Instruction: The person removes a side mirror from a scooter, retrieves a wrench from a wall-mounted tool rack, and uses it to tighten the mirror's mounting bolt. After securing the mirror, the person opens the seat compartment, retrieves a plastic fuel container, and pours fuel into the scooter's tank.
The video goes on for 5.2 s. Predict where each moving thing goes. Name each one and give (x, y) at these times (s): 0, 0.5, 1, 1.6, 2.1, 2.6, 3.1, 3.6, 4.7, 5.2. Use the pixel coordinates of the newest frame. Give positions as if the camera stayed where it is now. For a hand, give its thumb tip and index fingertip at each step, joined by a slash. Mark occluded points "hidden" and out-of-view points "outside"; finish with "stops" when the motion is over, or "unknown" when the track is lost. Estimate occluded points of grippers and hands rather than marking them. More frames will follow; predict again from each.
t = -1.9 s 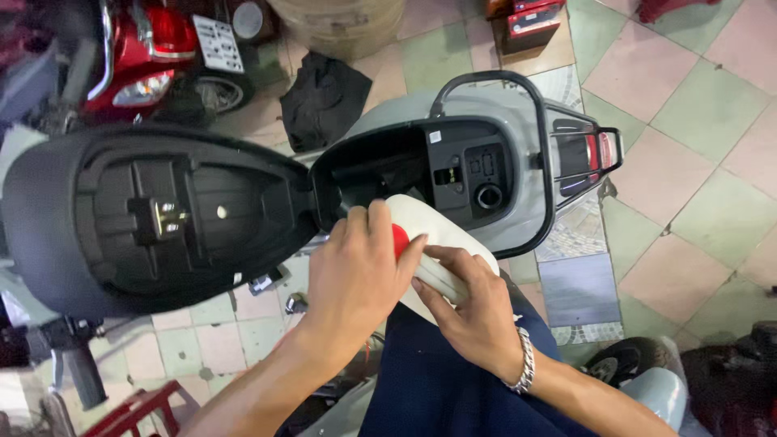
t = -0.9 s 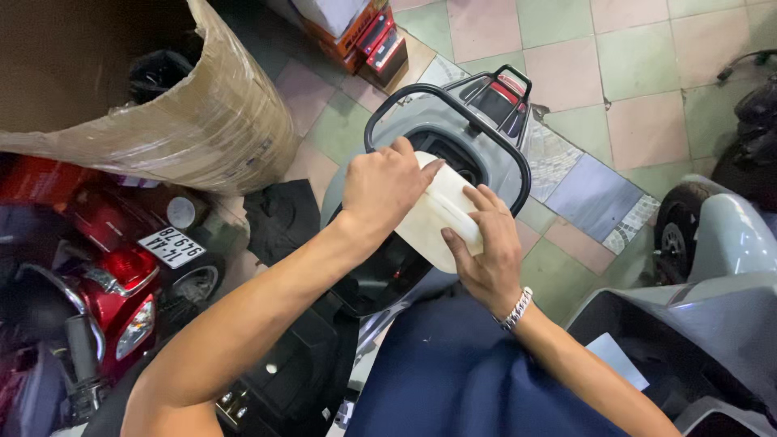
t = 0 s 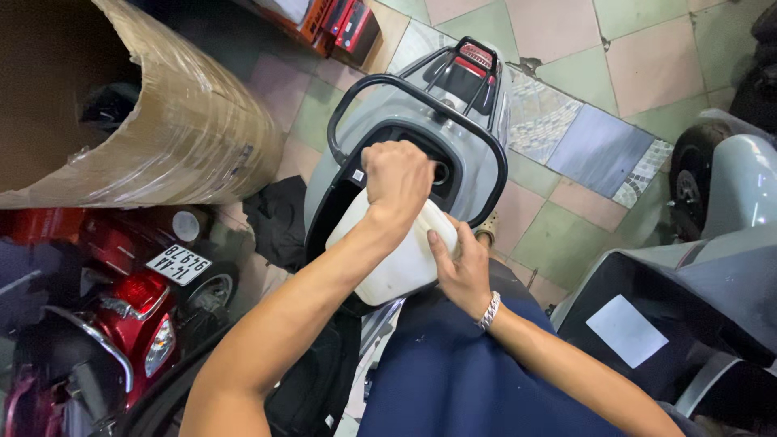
white plastic fuel jug: (391, 252) (392, 236) (372, 233) (367, 235) (365, 232) (361, 231) (361, 234) (362, 234) (356, 231) (356, 231)
left hand: (419, 160)/(408, 158) (428, 146)/(399, 145) (298, 246)/(308, 255) (295, 256)/(299, 267) (293, 257)/(294, 269) (291, 256)/(291, 268) (291, 254)/(290, 269) (292, 254)/(290, 268) (286, 252)/(282, 268) (285, 250)/(282, 266)
right hand: (433, 232)/(442, 214) (429, 220)/(437, 209) (429, 223)/(433, 226) (429, 216)/(423, 216) (427, 211)/(422, 215) (426, 208)/(417, 213) stops

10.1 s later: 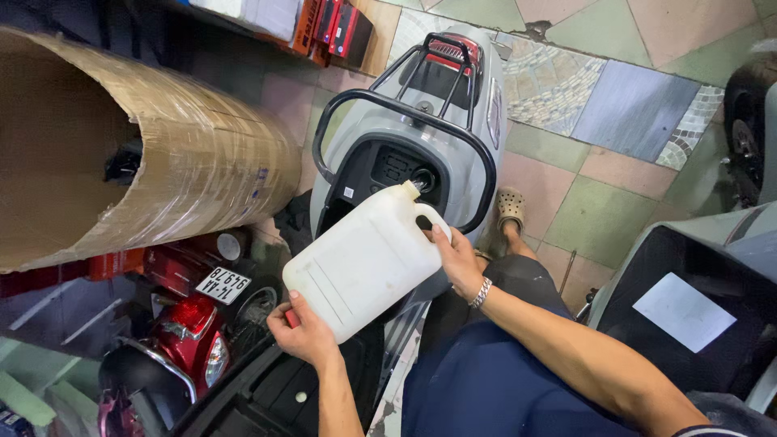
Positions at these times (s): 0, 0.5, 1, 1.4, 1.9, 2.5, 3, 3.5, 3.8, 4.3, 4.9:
left hand: (293, 292)/(295, 306) (292, 291)/(293, 307) (294, 290)/(295, 305) (292, 290)/(293, 305) (290, 288)/(290, 304) (286, 286)/(286, 302) (287, 284)/(287, 300) (288, 285)/(288, 303) (288, 284)/(288, 301) (287, 281)/(287, 297) (289, 275)/(288, 292)

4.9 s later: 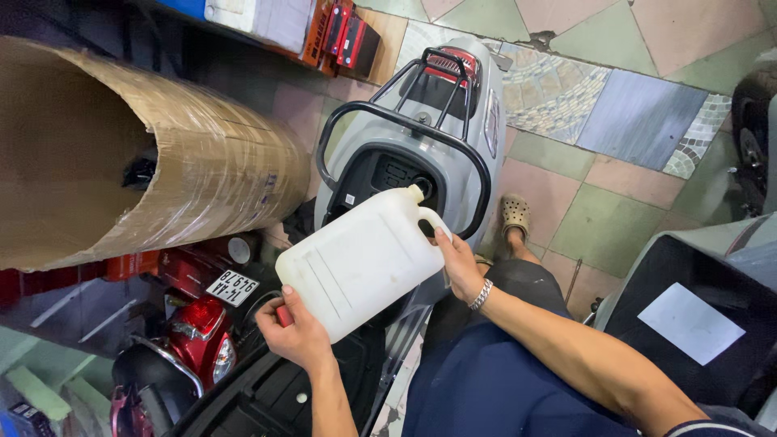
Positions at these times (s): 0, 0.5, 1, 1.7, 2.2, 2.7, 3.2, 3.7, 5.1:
white plastic fuel jug: (361, 263) (361, 264) (360, 264) (365, 261) (365, 259) (367, 257) (371, 258) (416, 288) (756, 175)
red jug cap: (283, 316) (283, 318) (283, 317) (289, 313) (291, 314) (296, 311) (298, 309) hidden (615, 148)
left hand: (288, 287)/(287, 303) (288, 287)/(286, 304) (287, 287)/(285, 303) (291, 283)/(291, 298) (292, 284)/(294, 297) (299, 281)/(297, 294) (296, 284)/(300, 288) (320, 309)/(321, 296) (639, 175)/(611, 127)
right hand: (439, 231)/(428, 239) (439, 230)/(428, 240) (440, 231)/(430, 244) (443, 229)/(430, 237) (442, 228)/(426, 238) (442, 229)/(423, 236) (444, 235)/(423, 240) (478, 242)/(478, 244) outside

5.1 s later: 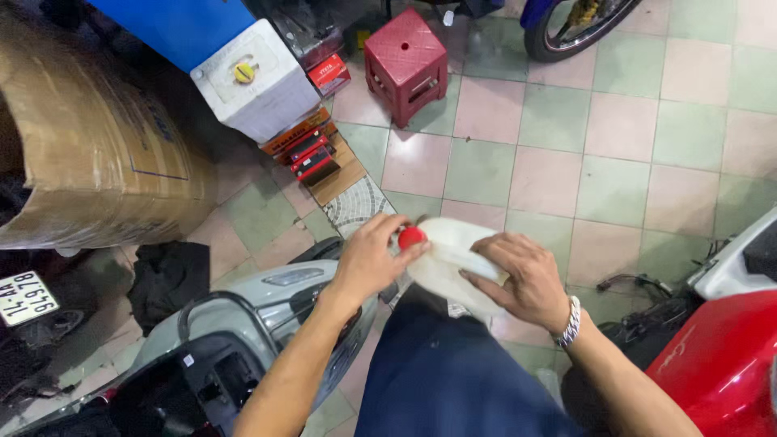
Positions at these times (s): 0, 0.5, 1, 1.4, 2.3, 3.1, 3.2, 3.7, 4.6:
white plastic fuel jug: (456, 262) (473, 153) (433, 71) (423, 76) hidden hidden hidden hidden hidden
red jug cap: (412, 239) (430, 71) (419, 11) (411, 5) hidden hidden hidden hidden hidden
dark plastic-wrapped packet: hidden hidden hidden hidden hidden outside outside (212, 382) (209, 388)
left hand: (419, 255)/(412, 230) (427, 126)/(431, 95) (468, 90)/(461, 86) (465, 105)/(455, 101) (422, 401)/(412, 402) outside (242, 433)/(236, 432) (230, 383)/(197, 369) (209, 396)/(203, 385)
right hand: (468, 277)/(478, 255) (491, 116)/(498, 96) (450, 53)/(456, 37) (440, 52)/(446, 29) (379, 372)/(372, 367) outside outside outside outside

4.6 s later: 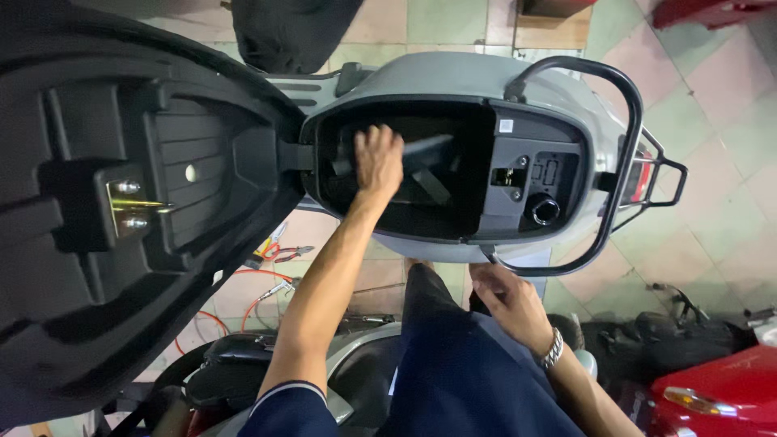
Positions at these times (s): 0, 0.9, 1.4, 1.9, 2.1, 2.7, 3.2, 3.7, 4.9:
yellow fuel tank cap: outside outside outside outside outside outside outside outside (609, 259)
left hand: (399, 158)/(402, 141) (324, 314)/(316, 310) (317, 310)/(310, 302) (360, 281)/(356, 275) (396, 283)/(396, 284) (485, 283)/(498, 265) (772, 198)/(761, 188) outside (735, 232)/(709, 226)
right hand: (479, 285)/(480, 272) (377, 321)/(374, 304) (313, 333)/(310, 314) (367, 341)/(364, 321) (410, 331)/(408, 314) (515, 312)/(516, 297) outside outside (614, 264)/(587, 235)

